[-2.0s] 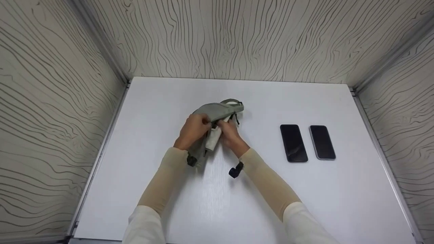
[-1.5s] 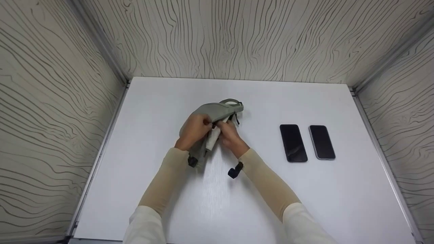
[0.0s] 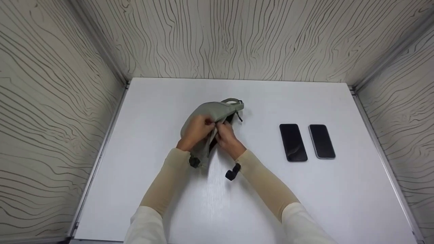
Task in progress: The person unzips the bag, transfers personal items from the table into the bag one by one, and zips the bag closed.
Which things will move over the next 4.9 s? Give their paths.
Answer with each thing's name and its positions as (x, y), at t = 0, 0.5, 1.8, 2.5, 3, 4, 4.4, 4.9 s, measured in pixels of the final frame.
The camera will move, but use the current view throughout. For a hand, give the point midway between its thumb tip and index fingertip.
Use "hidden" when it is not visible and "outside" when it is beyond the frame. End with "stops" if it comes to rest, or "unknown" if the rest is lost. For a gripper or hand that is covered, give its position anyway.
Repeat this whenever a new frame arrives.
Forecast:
right hand: (222, 128) (221, 128) (220, 130) (221, 135) (224, 137) (225, 137) (227, 136) (230, 135)

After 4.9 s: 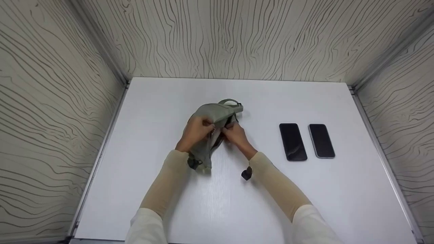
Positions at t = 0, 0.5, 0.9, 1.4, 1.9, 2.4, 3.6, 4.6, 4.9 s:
right hand: (230, 134) (233, 133) (237, 132) (241, 130) (248, 127) (255, 126) (270, 121) (280, 124) (283, 125)

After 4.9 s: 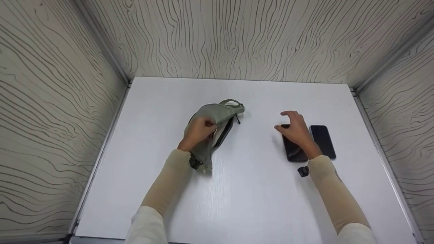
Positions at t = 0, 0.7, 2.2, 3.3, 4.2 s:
right hand: (284, 126) (289, 129) (298, 134) (297, 139) (297, 141)

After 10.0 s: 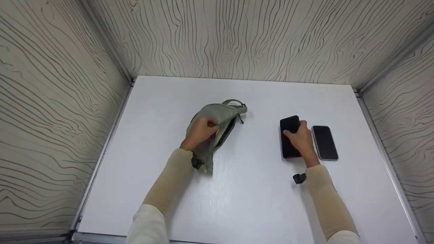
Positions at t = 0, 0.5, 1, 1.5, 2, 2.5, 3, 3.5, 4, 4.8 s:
large black smartphone: (291, 138) (290, 137) (289, 136) (288, 135) (287, 134) (284, 134) (283, 133) (280, 132) (276, 131) (271, 129)
right hand: (298, 132) (297, 131) (296, 130) (294, 129) (293, 128) (291, 128) (289, 128) (286, 127) (283, 126) (277, 124)

